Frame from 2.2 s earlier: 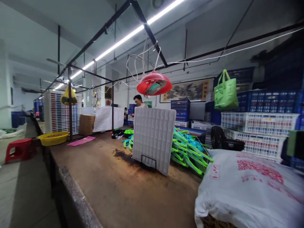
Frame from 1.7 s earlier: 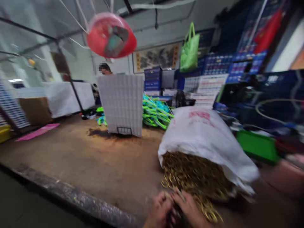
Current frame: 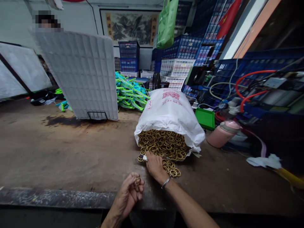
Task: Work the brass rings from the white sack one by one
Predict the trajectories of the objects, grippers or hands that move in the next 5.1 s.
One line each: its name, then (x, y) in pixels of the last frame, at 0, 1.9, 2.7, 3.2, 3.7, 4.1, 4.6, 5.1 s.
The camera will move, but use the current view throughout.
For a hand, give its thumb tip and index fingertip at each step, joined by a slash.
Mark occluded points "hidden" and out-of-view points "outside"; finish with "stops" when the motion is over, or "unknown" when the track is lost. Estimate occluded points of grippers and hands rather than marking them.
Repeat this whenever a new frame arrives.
small white-handled trimming tool: (144, 158) (150, 170) (146, 175) (143, 174) (149, 168) (149, 169) (148, 170) (150, 172)
bunch of brass rings: (137, 183) hidden hidden hidden (133, 186) stops
brass ring: hidden (144, 174) (141, 176) (140, 176) (140, 173) (139, 173) (138, 175) (138, 173)
left hand: (137, 176)/(138, 177) (144, 173)/(143, 181) (144, 173)/(143, 179) (140, 172)/(139, 180) (136, 169)/(138, 176) (137, 173)/(134, 178) stops
right hand: (149, 159)/(147, 156) (145, 169)/(147, 175) (150, 177)/(146, 175) (147, 174)/(145, 173) (141, 167)/(141, 176) (142, 170)/(141, 172) (142, 170)/(142, 176) (141, 177)/(142, 177)

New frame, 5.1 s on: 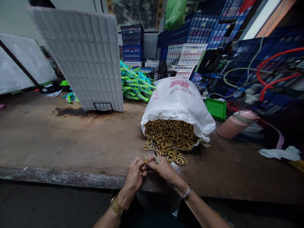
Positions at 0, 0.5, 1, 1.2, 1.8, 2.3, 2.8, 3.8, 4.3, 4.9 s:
small white-handled trimming tool: (157, 159) (155, 158) (158, 158) (152, 164) (157, 154) (153, 160) (153, 164) (156, 158) stops
brass ring: (145, 160) (147, 164) (147, 164) (147, 164) (148, 168) (145, 161) (144, 166) (146, 164) (148, 166) (149, 166)
left hand: (145, 159)/(141, 162) (149, 162)/(145, 160) (148, 161)/(145, 161) (148, 161)/(144, 161) (148, 165)/(145, 163) (145, 160)/(144, 157) (141, 158)/(141, 160) (145, 161)/(145, 163) (147, 162)/(148, 165) (147, 163)/(147, 167)
right hand: (148, 163)/(149, 164) (148, 159)/(147, 160) (153, 158)/(153, 163) (157, 166)/(152, 165) (162, 158)/(158, 157) (148, 160)/(149, 165) (149, 164)/(146, 166) (149, 158)/(149, 160) (149, 159)/(150, 163) (151, 158)/(151, 164)

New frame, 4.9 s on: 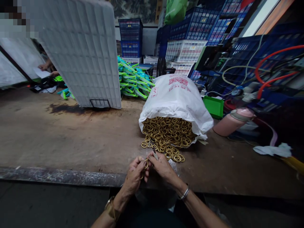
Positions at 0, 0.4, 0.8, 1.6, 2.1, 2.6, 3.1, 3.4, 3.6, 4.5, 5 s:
small white-handled trimming tool: (155, 155) (150, 163) (148, 163) (147, 146) (155, 154) (161, 162) (160, 161) (162, 161) (156, 166) (179, 157) (173, 157)
bunch of brass rings: (142, 175) hidden hidden (136, 173) hidden hidden hidden hidden hidden (147, 201) hidden
brass ring: hidden hidden hidden hidden (147, 161) (153, 170) (152, 167) (154, 164) (153, 166) hidden hidden
left hand: (145, 160)/(145, 165) (145, 161)/(143, 164) (144, 162)/(142, 166) (137, 161)/(139, 165) (143, 163)/(143, 161) (153, 172)/(153, 173) (153, 165)/(152, 171) (153, 163)/(151, 167) (153, 162)/(151, 165) (157, 207)/(153, 208) (160, 203)/(154, 202)
right hand: (149, 156)/(149, 161) (154, 167)/(148, 166) (154, 168)/(148, 164) (152, 147)/(150, 145) (151, 158)/(151, 158) (154, 165)/(154, 169) (154, 162)/(155, 168) (157, 159)/(157, 166) (159, 169)/(154, 169) (179, 158)/(178, 154) (174, 157)/(173, 156)

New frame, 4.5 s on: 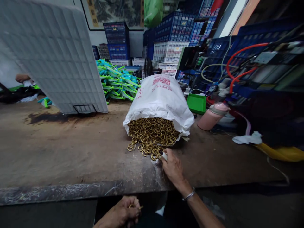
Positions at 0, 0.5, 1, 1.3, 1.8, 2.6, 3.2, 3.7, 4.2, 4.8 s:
small white-handled trimming tool: (164, 156) (159, 156) (158, 159) (152, 172) (148, 179) (145, 183) (142, 183) (158, 158) (156, 158) (146, 171)
brass ring: hidden (151, 162) (151, 162) (145, 174) (139, 184) (138, 184) (135, 186) (135, 189) (134, 190) hidden
left hand: (142, 212)/(138, 213) (148, 206)/(142, 206) (150, 203)/(148, 208) (138, 182)/(139, 180) (140, 185)/(140, 191) (136, 182)/(137, 187) (138, 186)/(137, 191) (137, 184)/(140, 190) (137, 177)/(137, 180) (139, 184)/(143, 186)
right hand: (164, 157)/(163, 153) (160, 157)/(159, 156) (154, 157)/(154, 161) (148, 172)/(145, 170) (141, 177)/(143, 184) (145, 184)/(141, 187) (145, 187)/(139, 186) (159, 160)/(157, 159) (158, 159)/(155, 160) (141, 189)/(141, 179)

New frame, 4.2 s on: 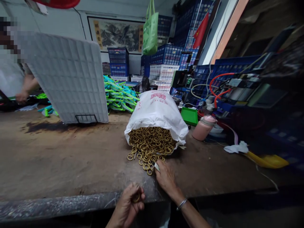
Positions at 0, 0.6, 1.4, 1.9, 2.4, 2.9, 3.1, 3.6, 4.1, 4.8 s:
small white-handled trimming tool: (156, 167) (148, 178) (146, 182) (143, 188) (144, 182) (157, 164) (157, 165) (147, 182) (146, 178) (143, 185)
brass ring: (136, 197) hidden hidden hidden hidden (129, 204) (130, 204) hidden hidden hidden
brass ring: hidden (143, 193) (138, 188) (139, 189) (139, 190) (135, 196) (134, 198) hidden hidden hidden
left hand: (139, 183)/(139, 188) (141, 191)/(145, 193) (139, 187)/(139, 198) (138, 186)/(137, 194) (138, 190)/(138, 198) (134, 184)/(136, 187) (134, 183)/(133, 193) (139, 183)/(137, 190) (137, 183)/(136, 193) (136, 184)/(135, 191)
right hand: (158, 168)/(155, 168) (143, 196)/(143, 187) (138, 184)/(142, 189) (145, 192)/(141, 194) (152, 188)/(146, 183) (159, 165)/(159, 164) (160, 166)/(158, 165) (140, 180)/(141, 185) (138, 181)/(140, 185) (143, 187)/(141, 190)

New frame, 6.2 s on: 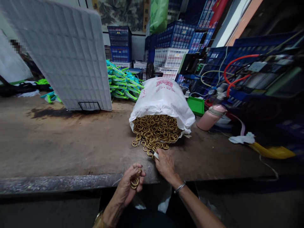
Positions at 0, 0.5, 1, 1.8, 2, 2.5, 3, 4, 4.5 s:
small white-handled trimming tool: (156, 155) (156, 156) (150, 157) (147, 162) (146, 162) (148, 158) (153, 153) (154, 154) (153, 157)
brass ring: (133, 186) hidden hidden hidden hidden hidden (135, 178) hidden hidden
brass ring: (135, 182) hidden hidden hidden hidden hidden (136, 175) hidden hidden
brass ring: hidden (149, 159) (142, 160) (143, 161) (142, 161) (144, 162) (138, 168) hidden hidden
left hand: (139, 168)/(141, 167) (146, 162)/(144, 159) (145, 161)/(146, 162) (143, 158)/(142, 165) (143, 159)/(142, 166) (144, 161)/(143, 168) (140, 160)/(140, 163) (146, 162)/(148, 164) (146, 159)/(145, 167)
right hand: (157, 156)/(156, 155) (150, 157)/(151, 159) (145, 155)/(147, 160) (149, 164)/(145, 166) (151, 166)/(145, 165) (155, 162)/(151, 159) (153, 154)/(153, 153) (147, 158)/(147, 161) (146, 157)/(148, 164)

